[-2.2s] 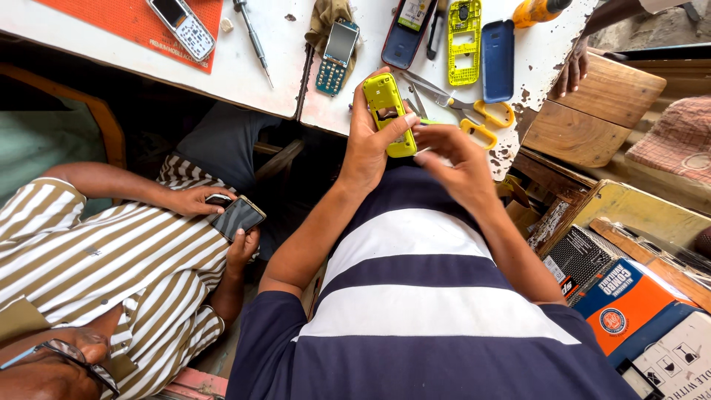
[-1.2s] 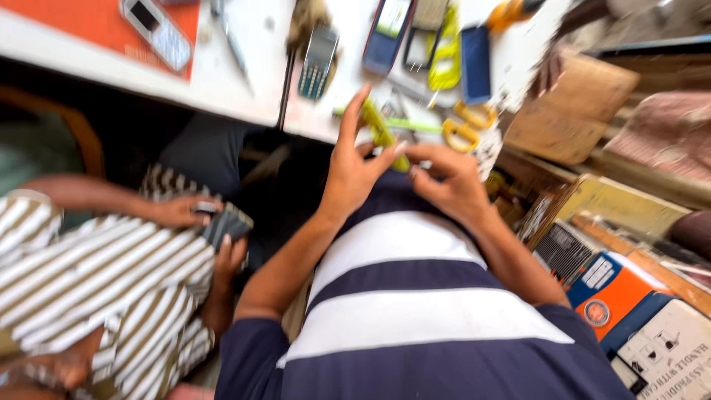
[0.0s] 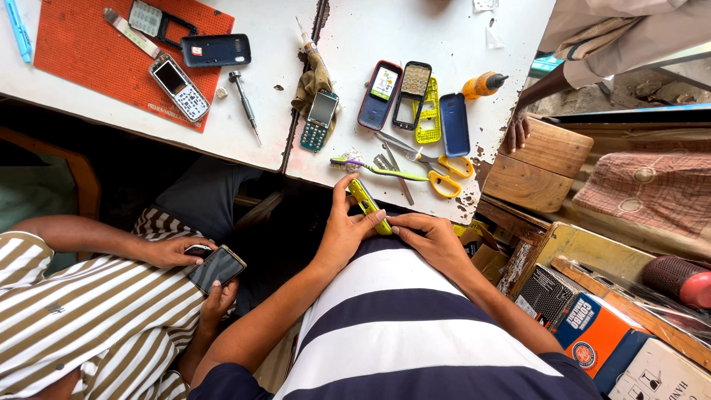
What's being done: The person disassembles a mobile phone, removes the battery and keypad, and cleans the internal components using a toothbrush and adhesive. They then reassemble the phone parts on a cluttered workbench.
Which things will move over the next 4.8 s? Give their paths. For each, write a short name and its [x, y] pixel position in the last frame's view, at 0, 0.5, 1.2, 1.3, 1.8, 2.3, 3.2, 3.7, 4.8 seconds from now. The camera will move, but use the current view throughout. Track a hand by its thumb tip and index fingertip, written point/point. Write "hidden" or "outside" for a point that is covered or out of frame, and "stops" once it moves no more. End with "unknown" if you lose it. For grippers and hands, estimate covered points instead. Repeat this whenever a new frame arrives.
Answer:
lime-yellow phone body with dark front: [370, 207] [375, 207] [379, 205] [379, 206] [375, 207] [373, 207] [377, 211] [388, 213] [404, 220]
left hand: [381, 213]/[357, 174] [387, 215]/[364, 173] [395, 236]/[369, 173] [395, 235]/[369, 172] [393, 236]/[360, 174] [390, 234]/[358, 175] [392, 238]/[362, 177] [406, 245]/[386, 181] [409, 252]/[392, 185]
right hand: [396, 231]/[388, 217] [397, 228]/[388, 214] [399, 224]/[391, 210] [398, 224]/[391, 210] [403, 240]/[391, 216] [399, 239]/[389, 217] [397, 236]/[384, 212] [399, 219]/[392, 192] [428, 224]/[410, 194]

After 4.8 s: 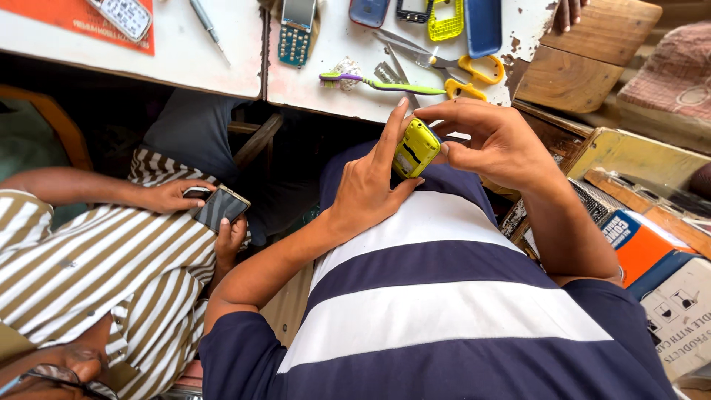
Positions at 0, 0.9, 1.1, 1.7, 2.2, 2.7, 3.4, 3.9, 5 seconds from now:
lime-yellow phone body with dark front: [414, 148] [417, 142] [413, 123] [401, 140] [402, 169] [399, 157] [416, 144] [416, 143] [405, 105]
left hand: [421, 184]/[398, 102] [420, 182]/[411, 97] [396, 154]/[419, 81] [370, 148]/[410, 100] [379, 167]/[403, 138] [376, 167]/[379, 102] [400, 150]/[427, 94] [416, 145]/[429, 94] [415, 91]/[408, 50]
right hand: [446, 152]/[423, 113] [447, 131]/[422, 103] [450, 105]/[432, 87] [432, 132]/[424, 115] [426, 162]/[413, 156] [440, 169]/[430, 154] [441, 160]/[428, 129] [437, 153]/[423, 128] [434, 126]/[417, 93]

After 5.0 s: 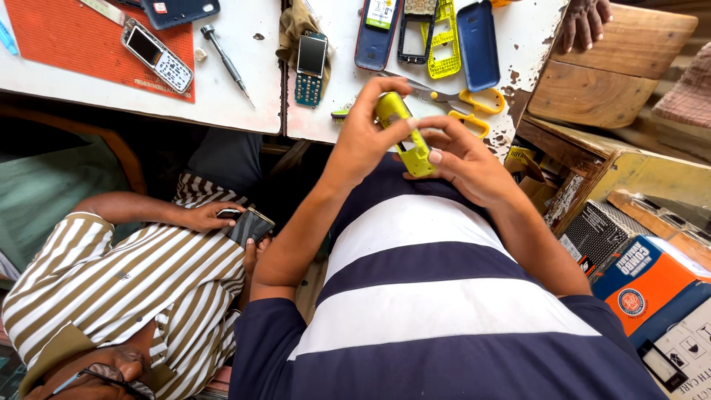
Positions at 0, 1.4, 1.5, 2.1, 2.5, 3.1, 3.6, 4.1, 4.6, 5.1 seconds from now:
lime-yellow phone body with dark front: [405, 134] [454, 96] [455, 97] [451, 100] [441, 107] [440, 162] [447, 192] [442, 194] [444, 151] [453, 158]
left hand: [413, 122]/[405, 87] [427, 98]/[429, 43] [428, 95]/[431, 42] [421, 91]/[427, 47] [403, 87]/[418, 65] [400, 146]/[417, 128] [406, 189]/[419, 180] [417, 183]/[433, 172] [416, 163]/[422, 142] [419, 183]/[430, 165]
right hand: [432, 152]/[418, 123] [470, 108]/[461, 63] [469, 108]/[460, 62] [464, 110]/[469, 52] [426, 152]/[454, 67] [451, 193]/[450, 139] [468, 210]/[448, 167] [474, 208]/[435, 166] [447, 161]/[445, 103] [458, 168]/[465, 111]

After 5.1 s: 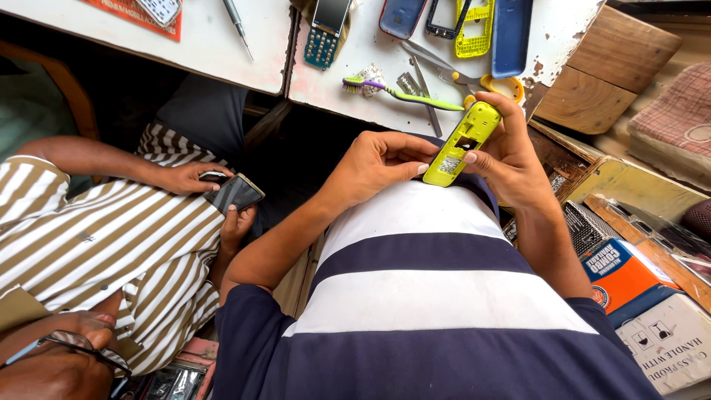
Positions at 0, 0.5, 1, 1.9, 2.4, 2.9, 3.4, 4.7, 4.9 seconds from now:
lime-yellow phone body with dark front: [462, 144] [456, 150] [450, 156] [446, 160] [439, 163] [445, 144] [445, 153] stops
left hand: [423, 167]/[435, 149] [425, 164]/[436, 149] [425, 159]/[435, 145] [425, 157]/[432, 142] [429, 142]/[438, 123] [433, 131]/[447, 97] [429, 161]/[455, 105] stops
right hand: [465, 155]/[481, 95] [458, 161]/[475, 103] [452, 168]/[467, 111] [450, 171]/[461, 115] [444, 172]/[454, 116] [424, 178]/[485, 95] [425, 183]/[470, 101] [424, 197]/[474, 109] [423, 196]/[475, 109]

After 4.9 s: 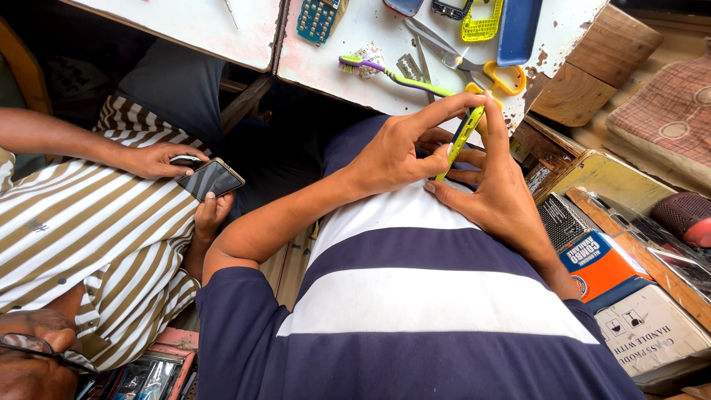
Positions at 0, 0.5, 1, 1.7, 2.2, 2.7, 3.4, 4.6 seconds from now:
lime-yellow phone body with dark front: [460, 142] [460, 139] [465, 147] [468, 146] [468, 145] [468, 145] [467, 146] [456, 123]
left hand: [446, 151]/[476, 98] [448, 154]/[478, 96] [464, 147]/[487, 98] [462, 148]/[493, 97] [467, 176]/[497, 99] [466, 178]/[495, 98] [468, 180]/[493, 100] [430, 146]/[459, 59]
right hand: [432, 187]/[492, 97] [432, 188]/[486, 95] [460, 189]/[488, 93] [458, 179]/[485, 101] [462, 157]/[487, 100] [466, 154]/[488, 101] [471, 145]/[491, 101] [477, 154]/[493, 106]

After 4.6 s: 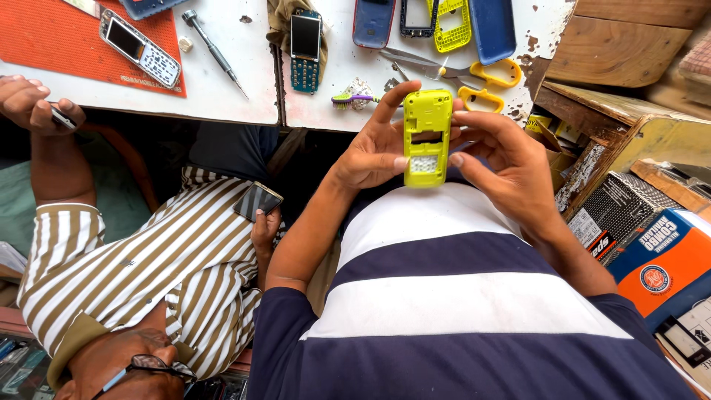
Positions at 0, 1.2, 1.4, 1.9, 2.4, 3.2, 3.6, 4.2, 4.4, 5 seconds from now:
lime-yellow phone body with dark front: [427, 138] [412, 131] [420, 127] [412, 152] [394, 148] [402, 149] [411, 154] [416, 160] [414, 153] [417, 143]
left hand: [407, 165]/[415, 81] [412, 132]/[402, 75] [424, 144]/[404, 79] [393, 128]/[427, 118] [383, 100]/[387, 115] [411, 115]/[402, 107] [408, 126]/[419, 110] [411, 143]/[426, 109] [415, 149]/[420, 93] [424, 180]/[415, 101]
right hand: [455, 161]/[457, 115] [435, 177]/[422, 118] [435, 175]/[430, 110] [449, 165]/[443, 129] [436, 185]/[423, 168] [431, 187]/[425, 156] [429, 184]/[416, 156] [423, 168]/[420, 158] [421, 161]/[419, 151] [423, 163]/[424, 151]

